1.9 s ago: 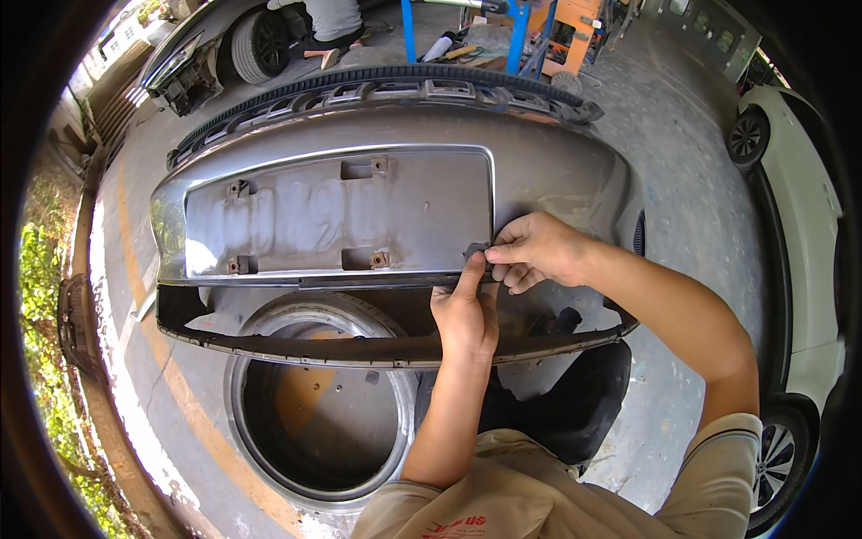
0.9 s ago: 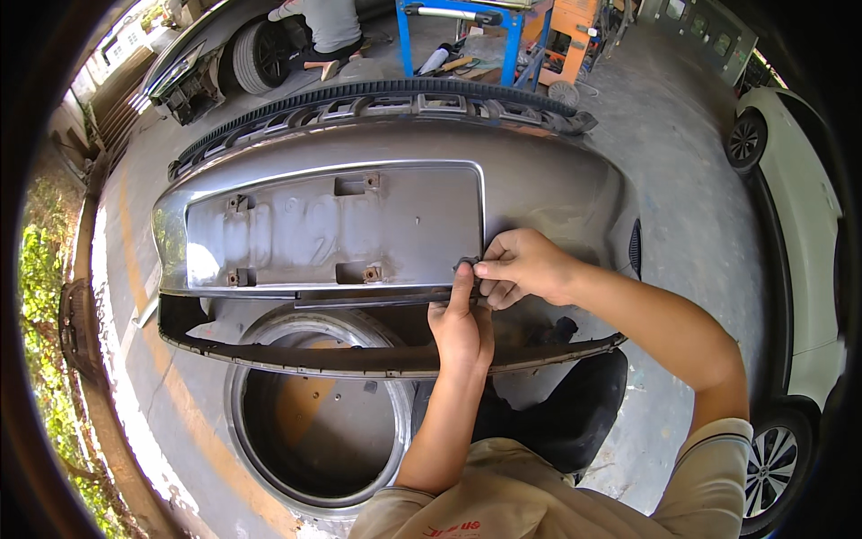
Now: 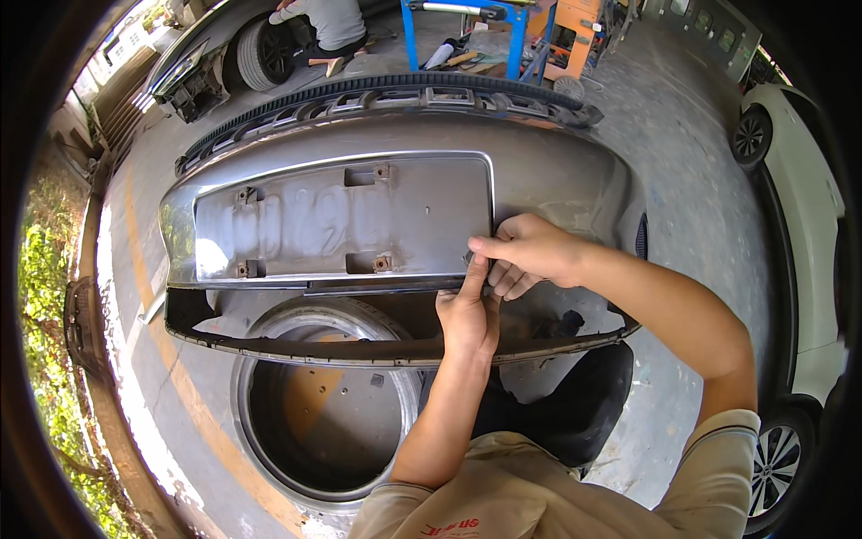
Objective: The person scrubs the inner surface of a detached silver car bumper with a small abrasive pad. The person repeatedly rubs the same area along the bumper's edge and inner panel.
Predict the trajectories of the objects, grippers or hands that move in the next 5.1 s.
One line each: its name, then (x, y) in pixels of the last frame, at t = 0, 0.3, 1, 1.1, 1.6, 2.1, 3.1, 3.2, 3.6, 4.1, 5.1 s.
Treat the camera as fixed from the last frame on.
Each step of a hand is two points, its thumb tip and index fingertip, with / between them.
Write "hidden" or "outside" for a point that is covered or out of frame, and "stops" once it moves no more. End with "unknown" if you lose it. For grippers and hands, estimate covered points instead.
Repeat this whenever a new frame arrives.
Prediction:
left hand: (479, 255)/(475, 245) (483, 255)/(475, 246) (490, 256)/(475, 241) (492, 257)/(476, 242) (469, 257)/(473, 252) (464, 254)/(467, 249) (465, 256)/(470, 248) (458, 258)/(468, 249) stops
right hand: (476, 243)/(489, 262) (467, 251)/(486, 263) (472, 257)/(489, 259) (474, 258)/(491, 259) (488, 245)/(496, 264) (486, 244)/(492, 263) (493, 236)/(493, 262) (493, 236)/(493, 261) (491, 237)/(491, 262) (472, 249)/(487, 264) (468, 244)/(485, 255)

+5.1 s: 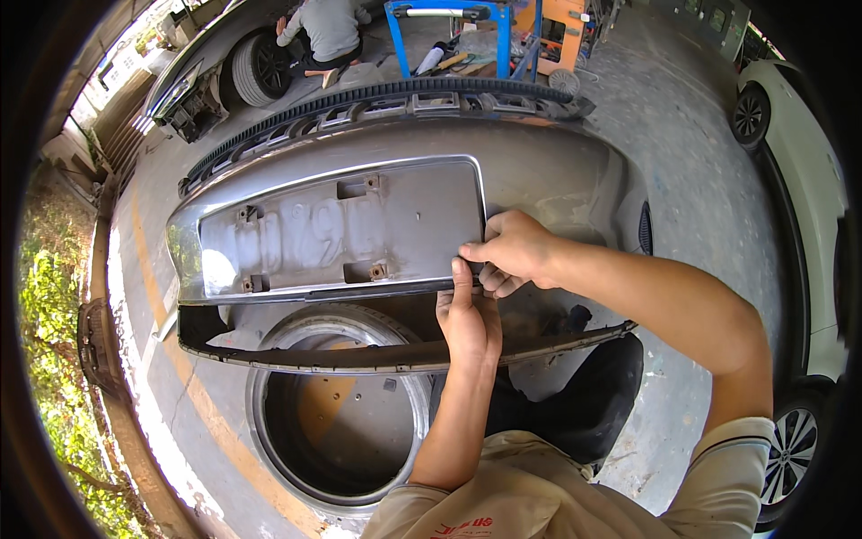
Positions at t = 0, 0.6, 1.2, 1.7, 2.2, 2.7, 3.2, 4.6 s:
left hand: (451, 264)/(465, 252) (445, 258)/(466, 252) (453, 257)/(470, 254) (469, 264)/(465, 256) (471, 265)/(468, 254) (466, 259)/(461, 249) (457, 259)/(463, 250) (468, 259)/(461, 251)
right hand: (462, 247)/(480, 256) (464, 248)/(485, 259) (463, 247)/(481, 258) (483, 256)/(489, 263) (483, 257)/(489, 265) (479, 243)/(484, 263) (477, 256)/(490, 264) (481, 245)/(488, 263)

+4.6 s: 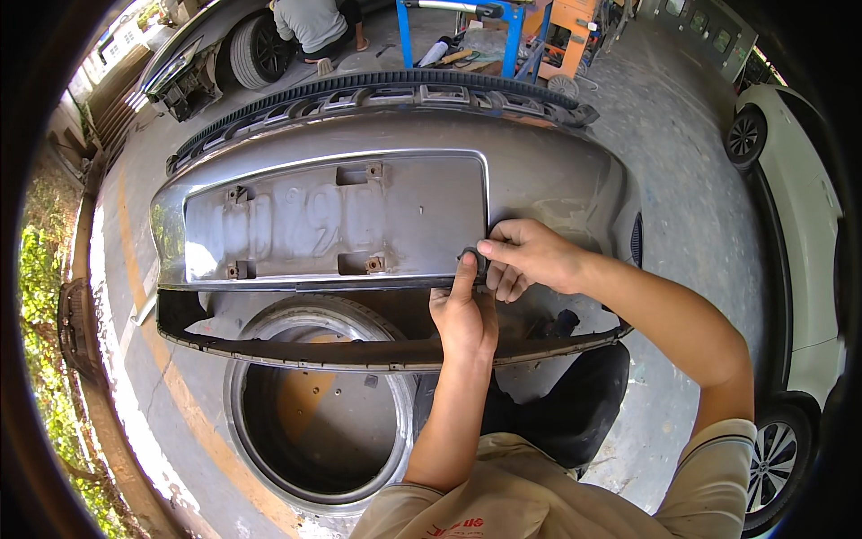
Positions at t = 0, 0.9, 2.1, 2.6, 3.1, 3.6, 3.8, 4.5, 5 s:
left hand: (468, 256)/(461, 248) (453, 256)/(458, 251) (450, 257)/(457, 251) (445, 258)/(465, 250) (443, 253)/(470, 247) (448, 256)/(461, 251) (458, 254)/(461, 246) (454, 252)/(463, 250) (456, 260)/(468, 254)
right hand: (483, 243)/(488, 262) (478, 252)/(487, 262) (479, 256)/(490, 262) (477, 258)/(489, 262) (481, 262)/(493, 264) (473, 254)/(485, 261) stops

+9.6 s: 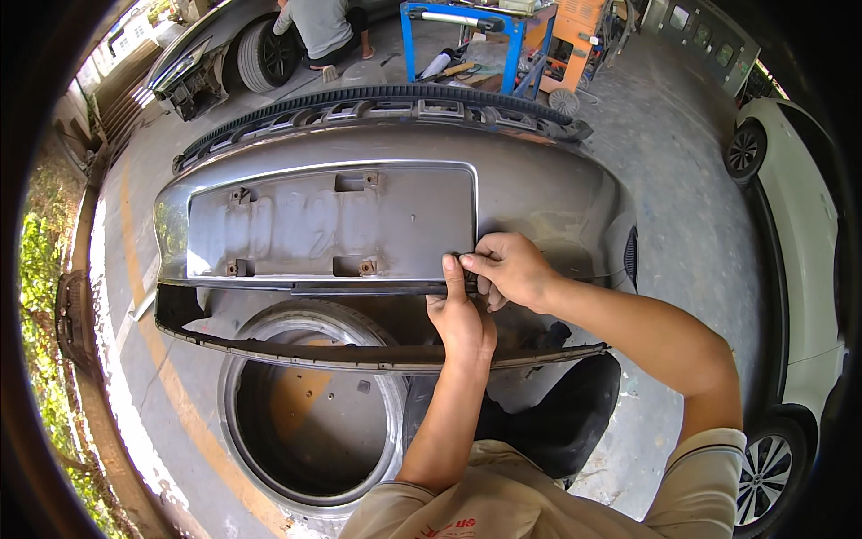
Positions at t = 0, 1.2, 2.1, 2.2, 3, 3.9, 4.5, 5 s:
left hand: (450, 260)/(464, 262) (455, 258)/(458, 259) (450, 265)/(449, 259) (451, 262)/(450, 257) (456, 258)/(457, 259) (431, 267)/(455, 260) stops

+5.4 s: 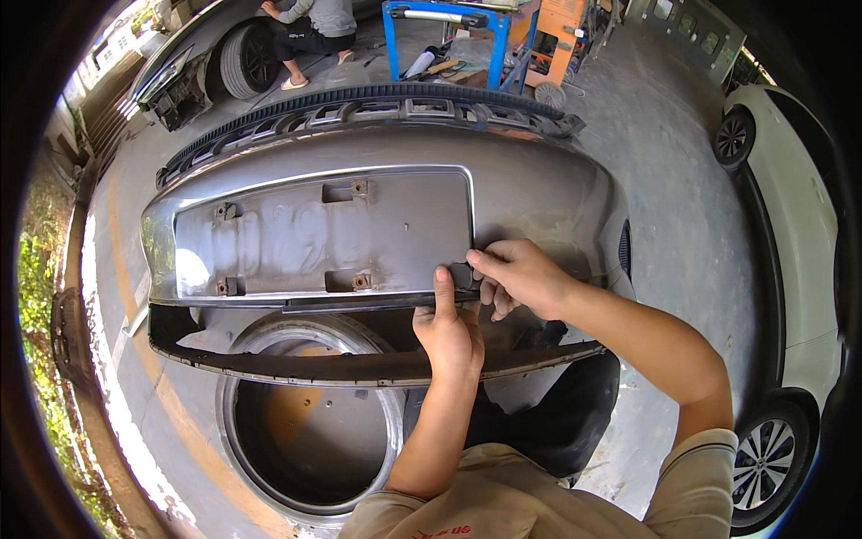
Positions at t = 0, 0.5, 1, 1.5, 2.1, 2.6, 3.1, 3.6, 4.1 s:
left hand: (438, 271)/(448, 267) (432, 273)/(444, 267) (424, 273)/(444, 265) (422, 275)/(442, 266) (422, 274)/(441, 265) (450, 273)/(445, 263) (465, 281)/(450, 267) (429, 279)/(440, 267) (432, 277)/(443, 264)
right hand: (473, 254)/(479, 278) (472, 252)/(477, 281) (469, 252)/(477, 280) (452, 265)/(467, 281) (455, 259)/(470, 281) (475, 263)/(475, 284) (473, 260)/(475, 283) (468, 260)/(471, 282) (453, 253)/(467, 278)

